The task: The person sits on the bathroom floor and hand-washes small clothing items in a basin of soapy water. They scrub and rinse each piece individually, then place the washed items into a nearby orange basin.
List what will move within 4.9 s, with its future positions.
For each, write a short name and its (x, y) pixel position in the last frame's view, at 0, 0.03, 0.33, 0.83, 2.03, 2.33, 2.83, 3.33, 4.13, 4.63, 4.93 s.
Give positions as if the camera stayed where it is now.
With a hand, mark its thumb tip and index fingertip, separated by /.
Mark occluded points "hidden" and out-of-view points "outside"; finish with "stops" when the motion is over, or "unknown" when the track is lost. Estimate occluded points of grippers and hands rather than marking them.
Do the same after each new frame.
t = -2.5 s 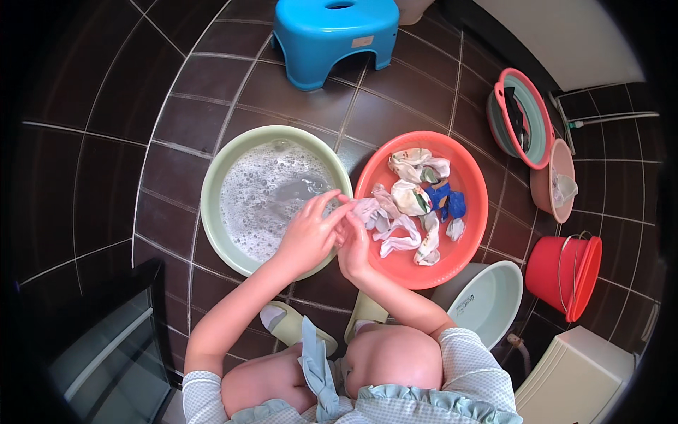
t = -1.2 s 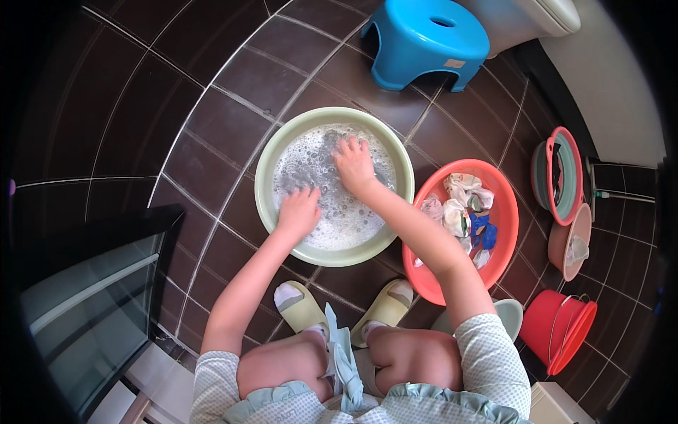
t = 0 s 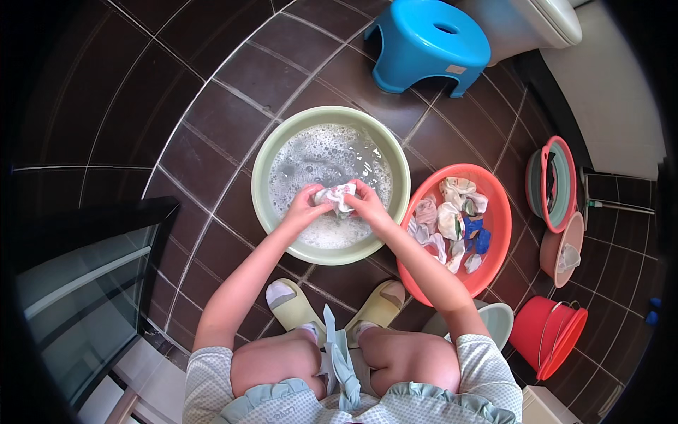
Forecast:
white sock with green and pink pattern: (336, 197) (337, 197) (326, 197) (344, 187) (334, 199) (345, 199) (329, 190) (333, 196) (329, 183) (325, 145) (326, 200)
left hand: (333, 206)/(329, 191) (332, 205)/(327, 191) (315, 196)/(313, 197) (316, 181)/(323, 184) (312, 218)/(317, 205) (322, 210)/(328, 203) (313, 187)/(307, 184) (327, 171)/(336, 178) (327, 158)/(326, 170) (310, 154)/(306, 148) (311, 202)/(311, 191)
right hand: (343, 197)/(345, 189) (342, 197)/(345, 190) (330, 210)/(339, 204) (357, 184)/(365, 176) (345, 191)/(350, 186) (348, 172)/(342, 174) (341, 185)/(353, 182) (322, 188)/(330, 189) (331, 174)/(337, 174) (350, 147)/(331, 141) (362, 195)/(340, 195)

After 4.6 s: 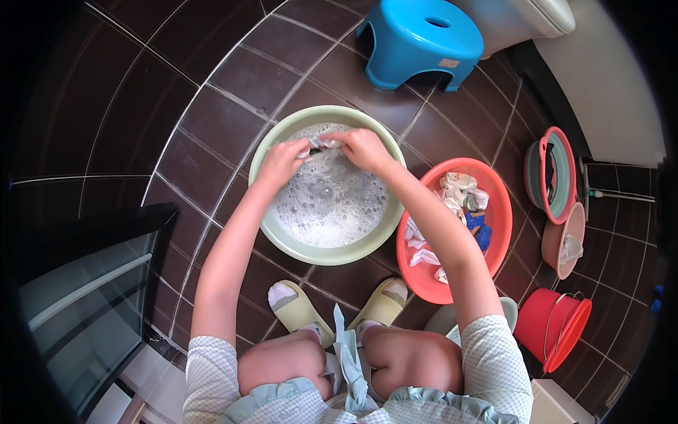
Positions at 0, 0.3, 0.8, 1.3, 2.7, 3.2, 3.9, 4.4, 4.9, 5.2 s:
white sock with green and pink pattern: (320, 145) (323, 201) (336, 241) (326, 196) (327, 220) (328, 188) (335, 224) (340, 188) (334, 191) (340, 198)
left hand: (305, 156)/(301, 150) (308, 203)/(308, 193) (315, 241)/(322, 241) (310, 173)/(318, 174) (323, 197)/(333, 200) (312, 181)/(311, 184) (311, 227)/(314, 231) (337, 183)/(345, 189) (329, 171)/(339, 188) (344, 179)/(352, 194)
right hand: (346, 146)/(326, 141) (359, 195)/(337, 195) (361, 230)/(346, 232) (337, 180)/(335, 180) (318, 197)/(322, 201) (342, 180)/(343, 179) (344, 212)/(340, 216) (335, 171)/(336, 181) (329, 174)/(326, 178) (339, 168)/(337, 174)

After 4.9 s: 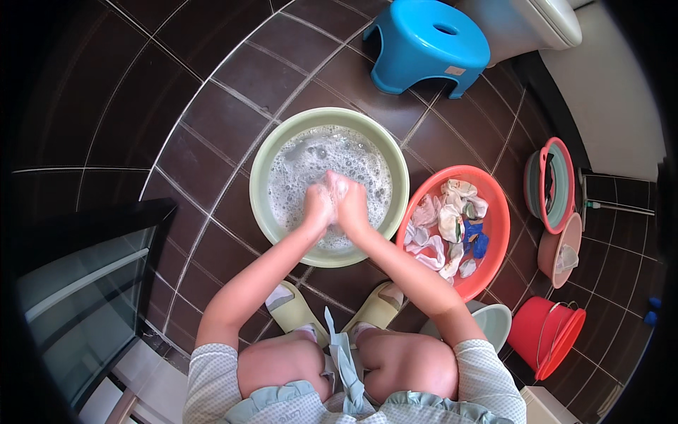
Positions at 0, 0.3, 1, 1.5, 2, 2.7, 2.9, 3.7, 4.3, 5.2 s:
white sock with green and pink pattern: (334, 194) (340, 201) (330, 191) (327, 151) (321, 174) (335, 246) (335, 229) (314, 201) (312, 200) (322, 235)
left hand: (330, 174)/(339, 191) (344, 182)/(351, 198) (296, 184)/(297, 183) (303, 145)/(301, 141) (300, 172)/(307, 166) (312, 247)/(321, 247) (314, 224)/(323, 223) (315, 188)/(322, 190) (306, 177)/(317, 189) (318, 199)/(328, 205)
right hand: (330, 177)/(326, 181) (340, 172)/(337, 177) (357, 180)/(358, 181) (348, 163)/(343, 149) (355, 173)/(337, 170) (352, 236)/(341, 233) (350, 214)/(342, 214) (313, 199)/(316, 202) (314, 189)/(317, 197) (311, 193)/(327, 209)

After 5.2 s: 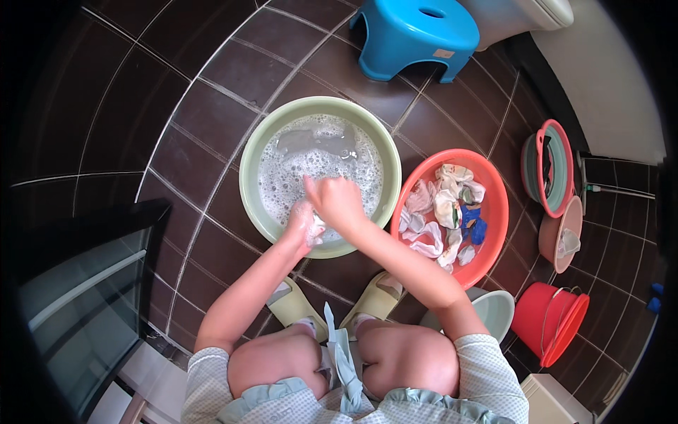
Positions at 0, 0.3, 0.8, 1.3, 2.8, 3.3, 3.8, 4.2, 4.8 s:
white sock with green and pink pattern: (316, 226) (321, 224) (332, 182) (323, 185) (309, 176) (308, 213) (300, 177) (312, 161) (325, 233)
left hand: (310, 190)/(321, 195) (313, 185)/(327, 201) (292, 171)/(321, 177) (311, 172)/(318, 175) (295, 160)/(309, 178) (296, 159)/(310, 177) (293, 146)/(299, 160) (300, 174)/(301, 161) (312, 223)/(314, 223)
right hand: (302, 184)/(320, 200) (300, 175)/(319, 194) (352, 132)/(346, 137) (334, 194)/(323, 172) (300, 184)/(310, 198) (298, 178)/(310, 194) (310, 176)/(319, 187) (342, 166)/(333, 155) (350, 224)/(343, 222)

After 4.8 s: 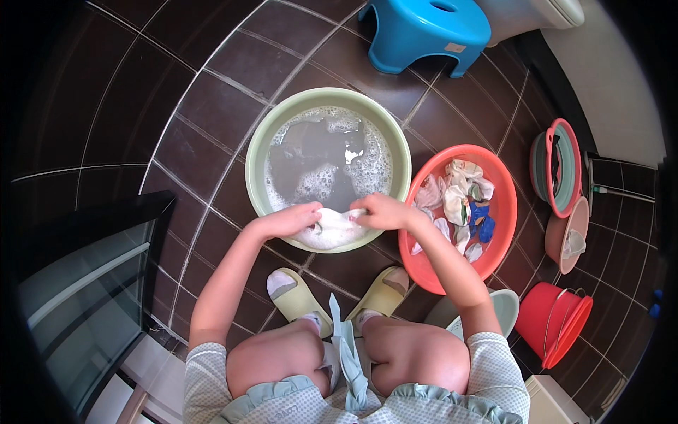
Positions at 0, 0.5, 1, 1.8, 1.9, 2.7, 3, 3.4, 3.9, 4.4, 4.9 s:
white sock with green and pink pattern: (333, 227) (315, 200) (322, 206) (340, 188) (341, 187) (353, 181) (338, 181) (337, 161) (316, 178) (339, 224) (328, 183)
left hand: (320, 217)/(321, 217) (311, 168)/(320, 172) (317, 172)/(329, 178) (322, 171)/(312, 162) (321, 175)/(311, 162) (322, 197)/(330, 188) (314, 181)/(318, 169) (329, 177)/(322, 163) (294, 186)/(306, 175) (320, 229)/(328, 224) (319, 157)/(326, 156)
right hand: (359, 219)/(352, 216) (316, 187)/(321, 189) (313, 175)/(317, 181) (366, 167)/(366, 163) (368, 170)/(367, 164) (379, 180)/(373, 168) (370, 179)/(370, 172) (356, 156)/(361, 154) (349, 182)/(337, 176) (365, 216)/(352, 213) (336, 168)/(330, 171)

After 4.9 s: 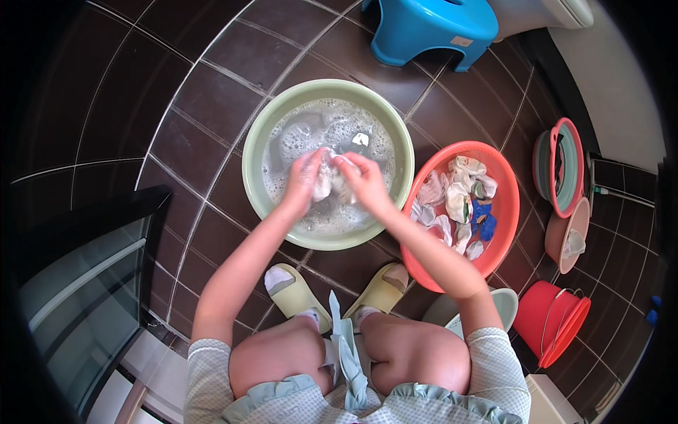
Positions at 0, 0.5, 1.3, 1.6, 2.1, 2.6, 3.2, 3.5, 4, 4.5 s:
white sock with green and pink pattern: (329, 178) (340, 176) (329, 180) (348, 204) (334, 128) (315, 163) (345, 219) (343, 178) (338, 179) (329, 176)
left hand: (320, 151)/(328, 150) (339, 158)/(343, 171) (319, 155)/(333, 174) (349, 175)/(361, 183) (311, 130)/(311, 125) (286, 166)/(298, 166) (329, 220)/(335, 220) (325, 160)/(330, 169) (337, 151)/(346, 175) (330, 151)/(340, 167)
right hand: (338, 163)/(332, 165) (339, 152)/(337, 165) (323, 170)/(324, 185) (342, 156)/(342, 163) (349, 132)/(344, 121) (343, 169)/(323, 164) (362, 209)/(354, 209) (358, 155)/(353, 159) (338, 159)/(335, 170) (326, 150)/(325, 161)

